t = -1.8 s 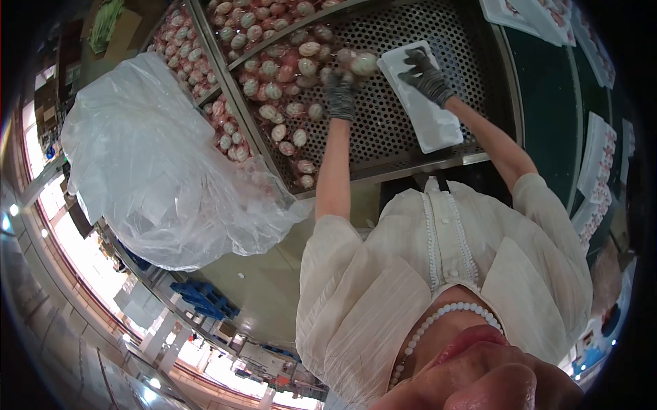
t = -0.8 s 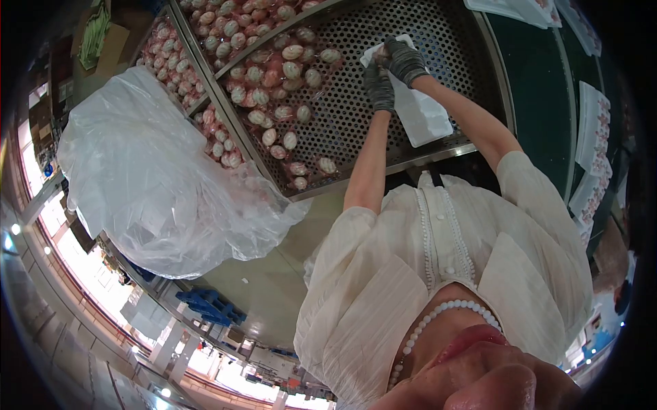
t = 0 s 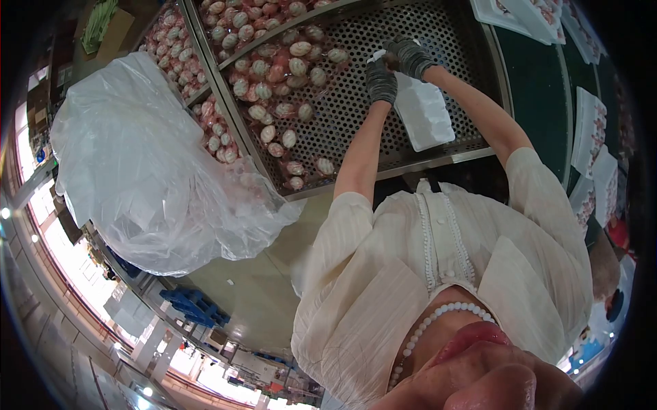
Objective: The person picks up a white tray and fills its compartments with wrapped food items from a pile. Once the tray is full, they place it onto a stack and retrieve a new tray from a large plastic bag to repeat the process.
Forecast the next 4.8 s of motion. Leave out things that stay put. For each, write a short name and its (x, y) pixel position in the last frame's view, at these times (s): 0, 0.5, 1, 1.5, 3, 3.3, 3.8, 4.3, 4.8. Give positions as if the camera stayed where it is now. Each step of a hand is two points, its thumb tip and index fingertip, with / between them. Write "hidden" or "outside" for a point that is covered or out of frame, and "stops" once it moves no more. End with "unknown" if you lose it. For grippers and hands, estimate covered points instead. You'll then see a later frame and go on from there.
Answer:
egg in red-printed wrapper: (390, 58) (392, 62) (392, 67) (393, 66) (391, 77) stops
egg in red-printed wrapper: (337, 55) (337, 55) (337, 55) (332, 53) (425, 106) (429, 96) (422, 86) (417, 86) (416, 86)
left hand: (389, 70)/(384, 58) (385, 70)/(385, 66) (372, 70)/(366, 64) (350, 58)/(340, 46) (416, 99)/(418, 100) (418, 97)/(418, 91) (414, 92)/(411, 86) (415, 100)/(411, 90) (346, 86)/(334, 80)
right hand: (392, 67)/(383, 51) (395, 68)/(397, 57) (388, 72)/(393, 65) (391, 68)/(392, 63) (426, 114)/(426, 95) (426, 100)/(429, 86) (423, 90)/(426, 82) (420, 89)/(421, 83) (414, 88)/(419, 87)

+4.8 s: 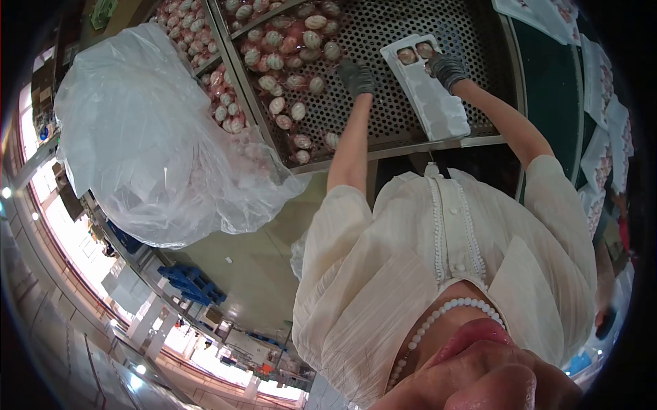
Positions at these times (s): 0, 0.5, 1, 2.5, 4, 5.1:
egg in red-printed wrapper: hidden hidden hidden (360, 2) (420, 73) (417, 73)
left hand: (360, 61)/(349, 55) (352, 53)/(330, 49) (352, 60)/(343, 59) (366, 11)/(359, 2) (408, 81)/(409, 70) (408, 96)/(408, 83)
right hand: (429, 68)/(434, 69) (433, 67)/(433, 67) (432, 76)/(430, 69) (438, 80)/(440, 74) (423, 82)/(423, 66) (416, 75)/(421, 66)

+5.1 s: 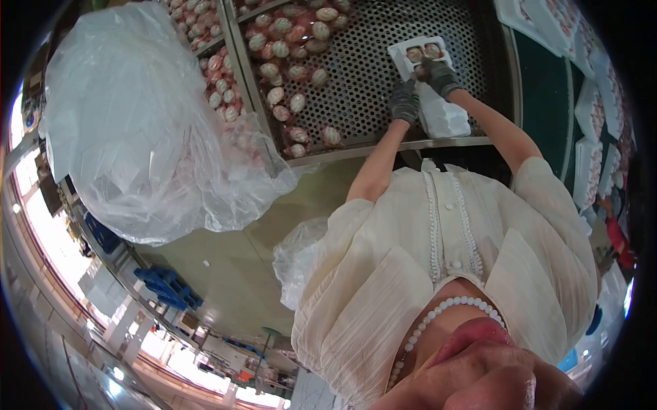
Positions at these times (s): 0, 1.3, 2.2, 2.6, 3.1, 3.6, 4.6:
egg in red-printed wrapper: hidden (402, 96) (409, 99) (405, 96) (432, 96) (458, 101) (464, 91)
left hand: (413, 92)/(413, 79) (401, 95)/(398, 86) (417, 92)/(414, 78) (413, 91)/(412, 81) (428, 97)/(431, 94) (445, 89)/(444, 88) (445, 88)/(445, 88)
right hand: (421, 74)/(425, 66) (419, 70)/(425, 63) (416, 66)/(420, 63) (422, 68)/(422, 64) (437, 110)/(448, 90) (458, 113)/(464, 94) (471, 98)/(464, 88)

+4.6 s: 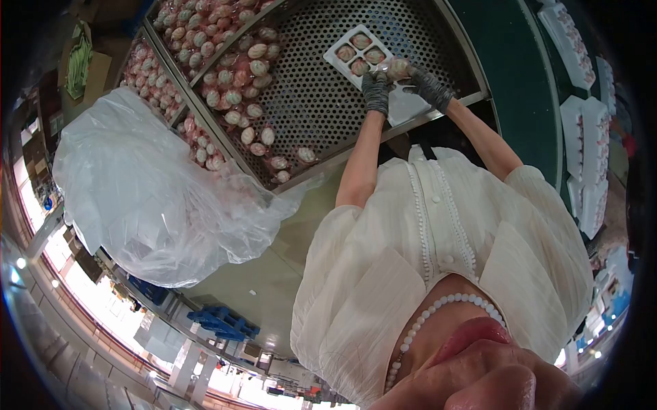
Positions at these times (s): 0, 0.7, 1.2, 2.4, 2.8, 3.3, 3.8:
egg in red-printed wrapper: (397, 69) (387, 64) (387, 70) hidden (383, 71) stops
egg in red-printed wrapper: (306, 155) (306, 155) (306, 155) hidden (299, 145) (301, 134) (364, 100)
left hand: (382, 73)/(383, 72) (385, 76)/(380, 71) (391, 89)/(382, 75) (311, 146)/(296, 144) (299, 144)/(286, 146) (298, 132)/(300, 136) (356, 104)/(358, 101)
right hand: (406, 72)/(400, 65) (386, 70)/(390, 52) (393, 73)/(390, 59) (385, 68)/(387, 64) (386, 77)/(387, 72) (386, 73)/(385, 69) (376, 111)/(359, 95)

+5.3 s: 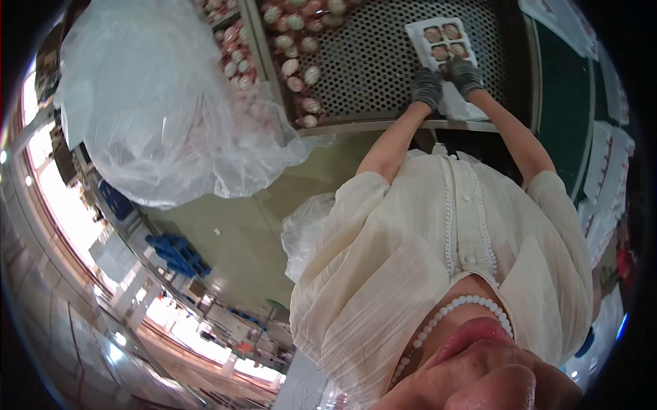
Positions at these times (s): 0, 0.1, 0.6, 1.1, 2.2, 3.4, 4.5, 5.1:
egg in red-printed wrapper: (446, 70) (444, 70) (442, 70) hidden (435, 56) stops
egg in red-printed wrapper: (312, 75) (312, 75) (314, 74) (384, 67) (470, 84) (457, 78) (457, 71) (457, 71)
egg in red-printed wrapper: (296, 84) (296, 84) (296, 84) (296, 84) (296, 84) (296, 84) hidden (435, 88)
left hand: (435, 83)/(436, 78) (433, 81)/(434, 74) (324, 77)/(308, 70) (380, 67)/(381, 61) (462, 84)/(459, 75) (327, 80)/(306, 81) (309, 80)/(303, 79) (431, 79)/(430, 77)
right hand: (446, 72)/(448, 69) (445, 73)/(447, 68) (443, 73)/(445, 71) (415, 54)/(419, 47) (472, 91)/(478, 80) (452, 81)/(457, 78) (463, 82)/(465, 73) (442, 89)/(446, 85)

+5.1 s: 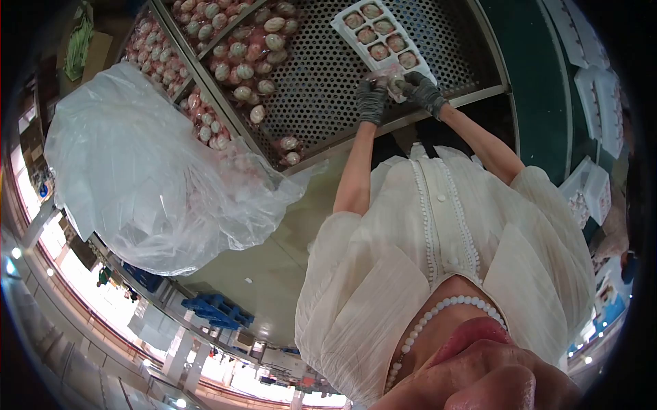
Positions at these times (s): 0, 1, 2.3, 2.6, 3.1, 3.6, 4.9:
egg in red-printed wrapper: (394, 84) (389, 69) (389, 67) (387, 69) (390, 68) stops
egg in red-printed wrapper: hidden hidden hidden hidden hidden (237, 87) (427, 73)
left hand: (384, 79)/(383, 77) (385, 79)/(382, 68) (383, 79)/(383, 70) (386, 89)/(385, 77) (306, 71)/(292, 67) (257, 75)/(235, 75) (416, 73)/(411, 72)
right hand: (397, 85)/(401, 79) (390, 76)/(394, 63) (392, 70)/(395, 62) (388, 70)/(392, 64) (389, 70)/(392, 70) (390, 71)/(396, 68) (431, 97)/(430, 77)

